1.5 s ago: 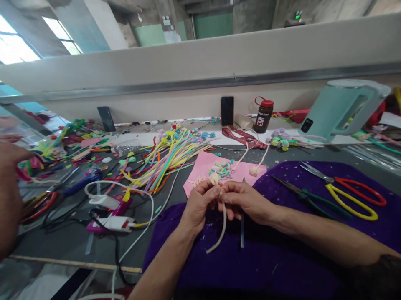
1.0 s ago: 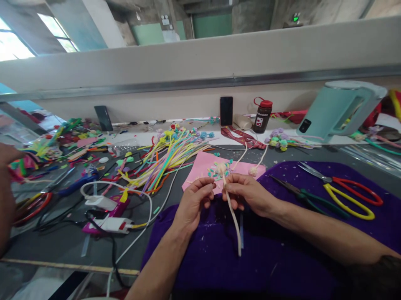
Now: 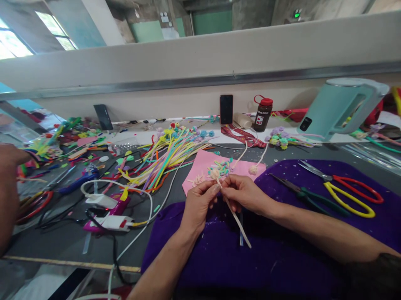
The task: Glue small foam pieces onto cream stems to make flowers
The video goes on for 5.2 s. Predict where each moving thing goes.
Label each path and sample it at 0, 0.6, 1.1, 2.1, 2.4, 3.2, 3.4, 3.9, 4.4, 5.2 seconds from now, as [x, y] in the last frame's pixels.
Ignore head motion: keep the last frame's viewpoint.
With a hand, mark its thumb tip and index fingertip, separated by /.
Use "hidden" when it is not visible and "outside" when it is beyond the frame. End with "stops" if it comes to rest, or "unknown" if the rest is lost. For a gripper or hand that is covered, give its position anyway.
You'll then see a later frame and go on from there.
cream stem with round bud: [232, 211] [198, 214] [183, 213] [189, 213] [202, 219] [214, 220] [214, 222] [217, 225] [219, 219] [217, 219]
left hand: [220, 186]/[221, 184] [199, 179]/[202, 179] [190, 179]/[192, 179] [190, 177]/[196, 180] [205, 180]/[210, 183] [211, 181]/[215, 184] [212, 182]/[215, 185] [214, 182]/[217, 191] [216, 184]/[216, 193] [216, 185]/[216, 193]
right hand: [221, 191]/[224, 193] [229, 183]/[228, 185] [224, 185]/[226, 188] [209, 176]/[208, 176] [218, 184]/[214, 178] [222, 180]/[220, 180] [224, 176]/[223, 176] [220, 183]/[221, 182] [219, 182]/[220, 182] [220, 187]/[220, 189]

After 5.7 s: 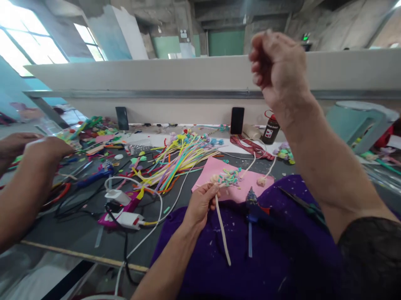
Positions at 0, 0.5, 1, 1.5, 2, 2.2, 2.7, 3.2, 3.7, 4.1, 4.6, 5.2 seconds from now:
blue hot glue gun: [256, 212] [256, 212] [256, 212] [256, 212] [271, 197] [275, 193] [260, 202] [259, 202] [256, 203] [258, 204] [258, 204] [260, 210]
left hand: [220, 185]/[220, 193] [224, 186]/[223, 196] [230, 189]/[227, 198] [227, 187]/[225, 196] [227, 188]/[225, 196] [227, 188]/[226, 198] stops
right hand: [265, 60]/[242, 68] [232, 186]/[230, 185] [233, 190]/[233, 193] [265, 208]/[263, 200] [276, 208]/[271, 202] [277, 206]/[268, 213] [263, 214]/[263, 233] [262, 214]/[261, 228] [259, 215]/[260, 226] [261, 215]/[259, 223] [261, 215]/[263, 225] [268, 221]/[266, 210]

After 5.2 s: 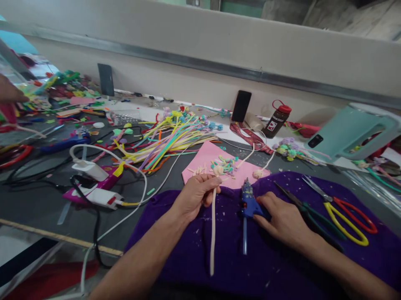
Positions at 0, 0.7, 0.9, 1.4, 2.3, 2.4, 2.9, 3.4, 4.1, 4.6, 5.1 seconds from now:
cream stem with round bud: [214, 220] [205, 234] [206, 228] [198, 231] [199, 232] [199, 232] [199, 232] [198, 229] [197, 224] [201, 215] [203, 218]
small pink foam piece: hidden [231, 195] [235, 193] [237, 190] hidden hidden hidden hidden hidden hidden [232, 186]
left hand: [222, 179]/[219, 191] [229, 192]/[224, 202] [230, 193]/[224, 202] [231, 200]/[228, 208] [231, 200]/[229, 209] [231, 200]/[229, 208] [232, 201]/[229, 208] [234, 199]/[228, 207] [230, 194]/[229, 200] [224, 184]/[220, 188] [223, 187]/[224, 191]
right hand: [259, 216]/[258, 204] [238, 200]/[234, 196] [244, 192]/[242, 193] [241, 188]/[240, 191] [239, 192]/[239, 195] [239, 192]/[238, 195] [241, 191]/[239, 196] [240, 191]/[239, 196] [244, 186]/[236, 186] [242, 178]/[236, 176] [238, 189]/[232, 184]

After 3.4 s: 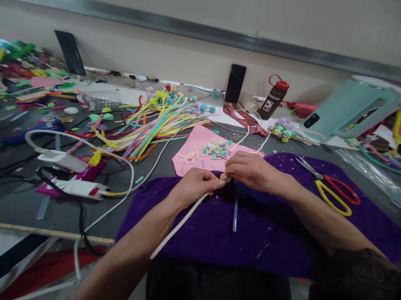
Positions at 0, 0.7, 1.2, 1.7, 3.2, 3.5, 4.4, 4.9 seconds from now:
cream stem with round bud: [188, 215] [187, 210] [189, 202] [191, 205] [201, 194] [208, 203] [225, 190] [227, 190]
left hand: [225, 183]/[219, 191] [220, 178]/[220, 184] [213, 169]/[209, 174] [212, 172]/[213, 176] [203, 159]/[210, 160] [206, 163]/[211, 159] [204, 163]/[203, 171] [210, 165]/[208, 166]
right hand: [231, 175]/[229, 180] [234, 170]/[226, 170] [233, 162]/[226, 160] [229, 173]/[222, 168] [200, 172]/[200, 179] [205, 169]/[204, 180] [219, 165]/[215, 169] [218, 167]/[216, 172]

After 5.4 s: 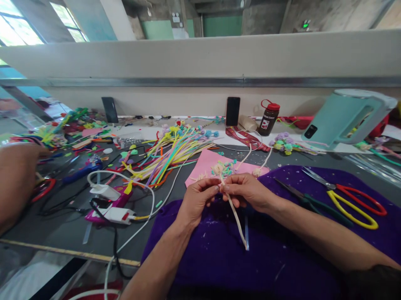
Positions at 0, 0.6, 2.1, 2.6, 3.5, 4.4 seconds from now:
cream stem with round bud: [233, 208] [231, 208] [178, 195] [184, 200] [211, 194] [212, 197]
small cream foam piece: hidden hidden hidden [200, 177] [225, 172] [225, 178]
left hand: [221, 187]/[220, 183] [221, 186]/[221, 185] [181, 170]/[183, 171] [191, 173]/[193, 175] [220, 171]/[219, 173] [223, 173]/[219, 175]
right hand: [223, 188]/[224, 195] [221, 192]/[223, 200] [193, 180]/[195, 180] [204, 171]/[206, 174] [230, 173]/[227, 173] [228, 167]/[225, 176]

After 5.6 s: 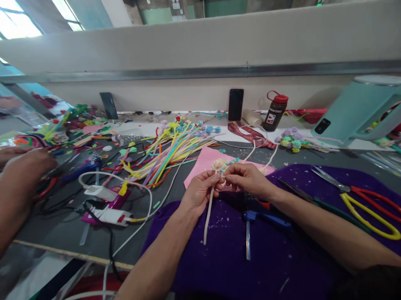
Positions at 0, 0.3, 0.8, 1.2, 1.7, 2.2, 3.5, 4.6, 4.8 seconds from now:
left hand: [222, 175]/[221, 178] [220, 173]/[221, 178] [224, 176]/[226, 178] [222, 176]/[224, 179] [225, 178]/[224, 183] [224, 177]/[225, 186] [219, 175]/[220, 177] [225, 177]/[224, 179] [225, 177]/[225, 180]
right hand: [227, 178]/[226, 181] [225, 178]/[227, 177] [226, 176]/[225, 176] [226, 175]/[228, 178] [227, 181]/[232, 187] [227, 179]/[228, 182] [233, 176]/[235, 178] [234, 175]/[235, 179] [255, 203]/[256, 195]

